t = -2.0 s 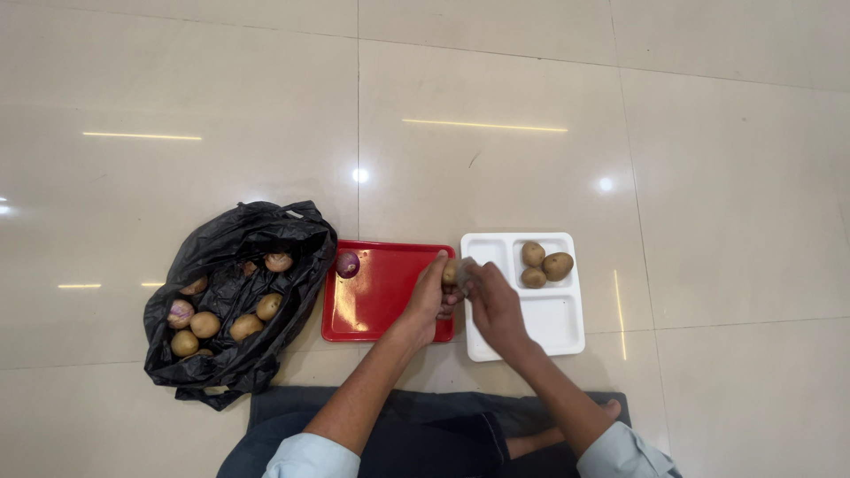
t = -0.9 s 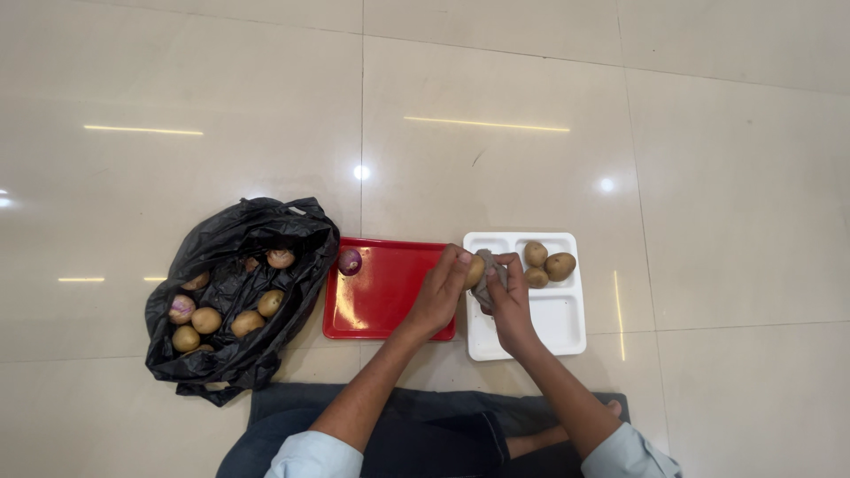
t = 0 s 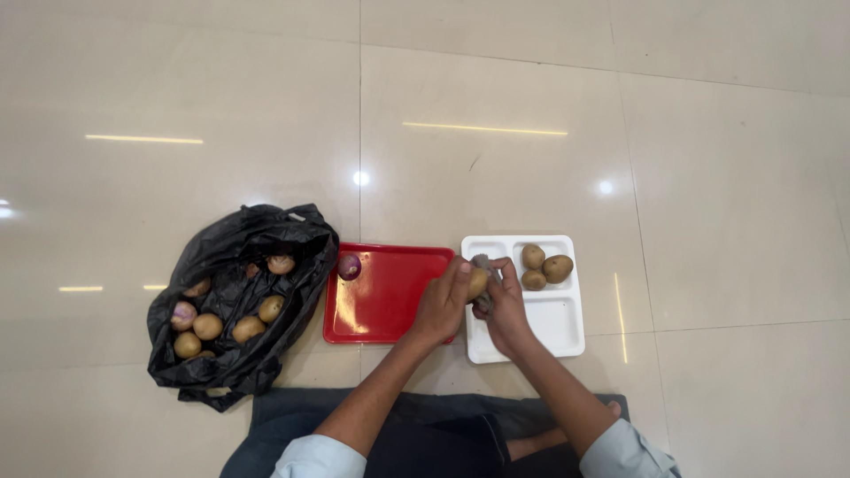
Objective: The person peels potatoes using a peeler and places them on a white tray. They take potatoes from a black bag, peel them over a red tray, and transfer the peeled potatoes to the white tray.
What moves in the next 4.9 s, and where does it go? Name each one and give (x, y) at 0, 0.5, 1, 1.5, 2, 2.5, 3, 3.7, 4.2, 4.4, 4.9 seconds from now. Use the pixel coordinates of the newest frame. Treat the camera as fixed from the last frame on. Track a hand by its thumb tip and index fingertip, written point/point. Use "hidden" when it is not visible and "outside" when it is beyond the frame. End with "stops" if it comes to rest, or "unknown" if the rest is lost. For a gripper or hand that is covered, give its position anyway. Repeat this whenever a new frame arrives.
oblong brown potato: (475, 280) (394, 295) (376, 265) (500, 234) stops
small grey cloth: (483, 279) (381, 334) (425, 262) (436, 246) (463, 250) (450, 268) (444, 265) (440, 272) (426, 270) stops
small pinkish-brown onion: (198, 288) (198, 288) (198, 288) (198, 288) (230, 279) (262, 269) (295, 260) (427, 285) (418, 281) stops
left hand: (463, 266)/(470, 274) (399, 315)/(389, 279) (387, 274)/(369, 263) (366, 297)/(342, 275) (239, 252)/(222, 245) (194, 256)/(157, 240) (319, 253)/(299, 239) (428, 289)/(422, 259) (424, 275)/(421, 254) (415, 266)/(417, 265) (403, 259)/(417, 273)
right hand: (487, 273)/(486, 268) (388, 335)/(382, 323) (439, 273)/(430, 253) (443, 245)/(440, 232) (464, 245)/(460, 231) (452, 266)/(446, 251) (450, 260)/(444, 246) (450, 274)/(440, 261) (440, 276)/(430, 263) (439, 277)/(430, 264) (432, 274)/(422, 260)

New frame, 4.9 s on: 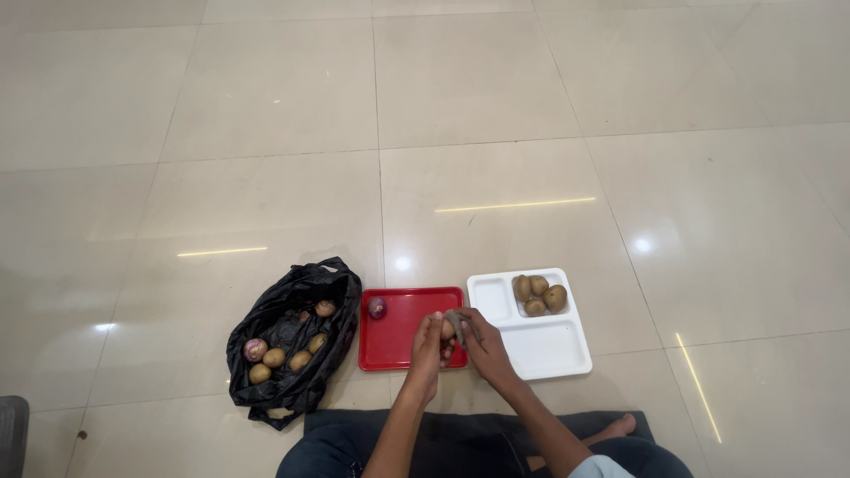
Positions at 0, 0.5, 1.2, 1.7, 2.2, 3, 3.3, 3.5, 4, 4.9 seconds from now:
small grey cloth: (458, 325) (442, 333) (460, 325) (448, 331) (464, 324) (458, 325) (455, 328) (465, 319) (462, 322) (458, 323)
small pinkish-brown onion: (448, 328) (447, 325) (446, 322) (452, 315) (458, 309) (451, 302) (448, 299) (450, 306) (438, 311) (438, 305)
left hand: (437, 311)/(451, 324) (427, 311)/(450, 317) (441, 315)/(455, 321) (435, 314)/(449, 312) (441, 315)/(452, 307) (447, 321)/(446, 302) (449, 327)/(442, 296) (458, 331)/(449, 305) (460, 336)/(456, 307) (451, 332)/(449, 304)
right hand: (463, 323)/(454, 312) (448, 339)/(442, 327) (465, 320)/(457, 315) (455, 332)/(449, 320) (469, 320)/(461, 312) (462, 323)/(458, 316) (459, 328)/(455, 319) (472, 318)/(464, 308) (471, 324)/(461, 315) (466, 325)/(459, 319)

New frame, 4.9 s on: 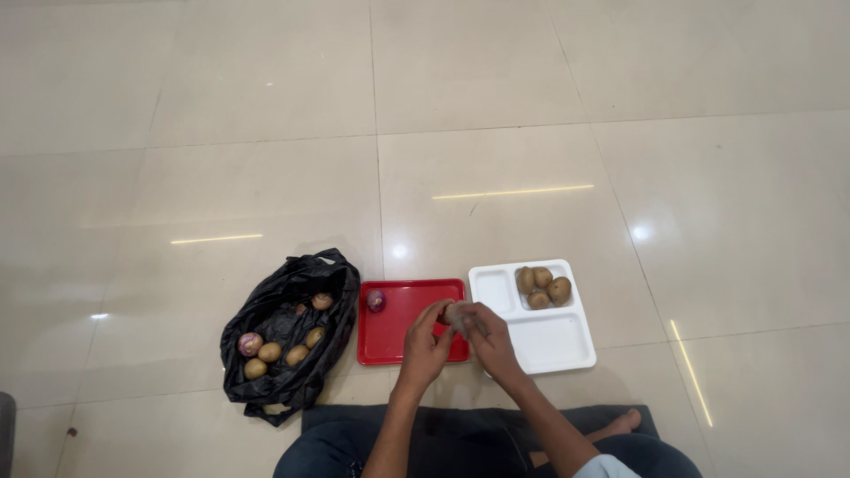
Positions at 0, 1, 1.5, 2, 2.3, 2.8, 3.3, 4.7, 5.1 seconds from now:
small grey cloth: (458, 317) (469, 316) (456, 320) (464, 319) (466, 325) (474, 319) (485, 281) (450, 310) (454, 308)
left hand: (452, 327)/(450, 298) (460, 317)/(460, 302) (446, 307)/(450, 304) (446, 309)/(455, 316) (442, 314)/(454, 327) (449, 306)/(465, 310) (466, 277)/(475, 274) (428, 292)/(444, 316) (425, 296)/(448, 306)
right hand: (467, 320)/(459, 314) (476, 309)/(467, 305) (464, 320)/(459, 313) (468, 314)/(461, 309) (447, 335)/(454, 312) (458, 318)/(463, 305) (494, 282)/(484, 273) (456, 309)/(450, 304) (459, 316)/(454, 304)

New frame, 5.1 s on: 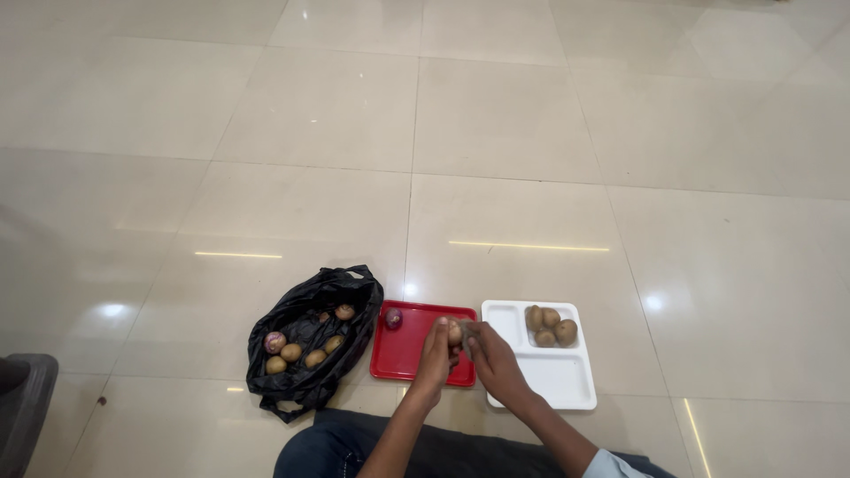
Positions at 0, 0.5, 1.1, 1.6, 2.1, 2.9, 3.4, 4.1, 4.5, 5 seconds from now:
small grey cloth: (467, 332) (469, 336) (468, 335) (464, 334) (455, 346) (466, 336) (465, 334) (468, 341) (462, 343) (470, 335)
right hand: (472, 339)/(468, 328) (477, 334)/(469, 328) (475, 334)/(471, 326) (472, 337)/(467, 329) (467, 356)/(459, 343) (473, 338)/(468, 328) (475, 333)/(468, 328) (473, 338)/(464, 332) (471, 345)/(464, 339) (476, 333)/(466, 328)

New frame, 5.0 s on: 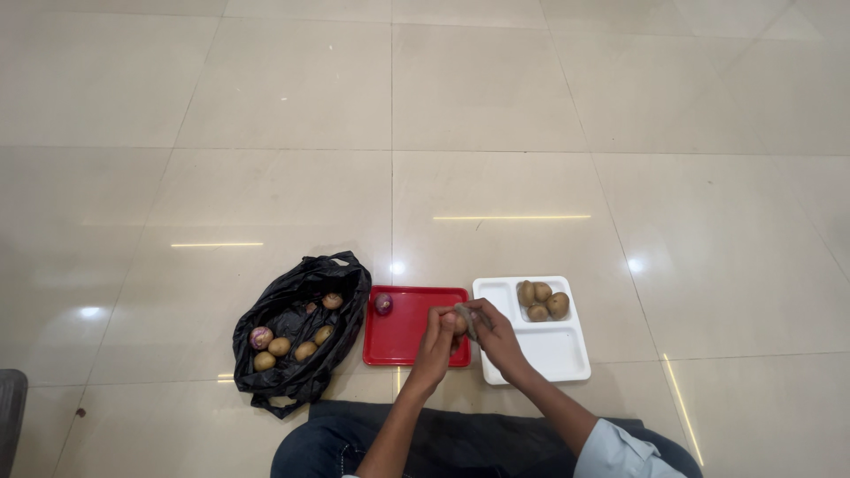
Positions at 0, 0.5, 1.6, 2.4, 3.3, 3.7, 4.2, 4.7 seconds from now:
small grey cloth: (466, 317) (461, 326) (461, 326) (449, 325) (462, 323) (453, 322) stops
left hand: (447, 314)/(457, 316) (465, 339)/(456, 315) (451, 340)/(441, 316) (448, 337)/(439, 315) (455, 339)/(442, 316) (449, 334)/(441, 311) stops
right hand: (472, 315)/(462, 311) (466, 342)/(461, 320) (467, 327)/(457, 312) (463, 340)/(453, 324) (469, 325)/(460, 311) (468, 332)/(457, 316) (469, 327)/(459, 314) (464, 336)/(456, 323)

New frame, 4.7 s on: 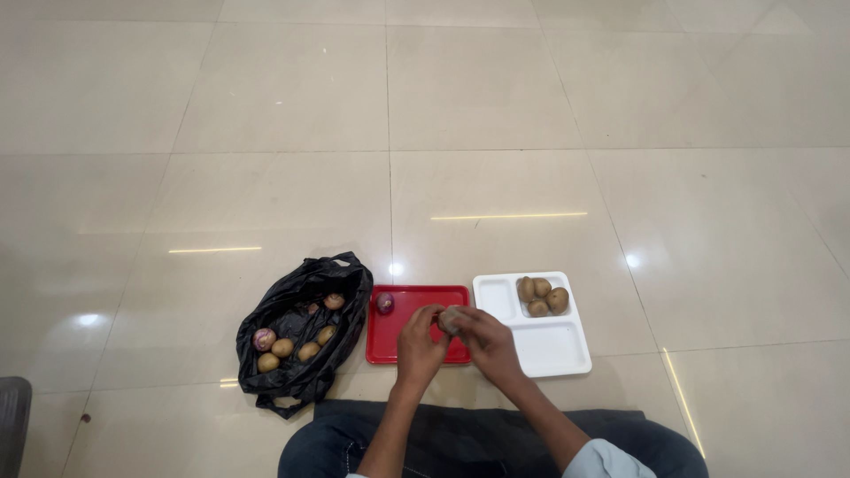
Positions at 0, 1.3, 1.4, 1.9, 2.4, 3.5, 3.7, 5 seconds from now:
small grey cloth: (452, 319) (452, 317) (448, 321) (465, 325) hidden (445, 453) (459, 405) (458, 336)
small pinkish-brown onion: (445, 321) (447, 322) (444, 323) (451, 327) (460, 390) (432, 422) (427, 427) hidden
left hand: (450, 330)/(442, 308) (455, 329)/(444, 307) (450, 330)/(442, 307) (455, 340)/(442, 304) (462, 384)/(460, 383) (410, 470)/(397, 474) (421, 411)/(431, 425) (441, 321)/(458, 331)
right hand: (464, 332)/(456, 319) (468, 326)/(459, 313) (468, 335)/(451, 323) (474, 331)/(466, 316) (484, 467)/(488, 462) (451, 453)/(444, 439) (466, 411)/(457, 398) (469, 347)/(457, 330)

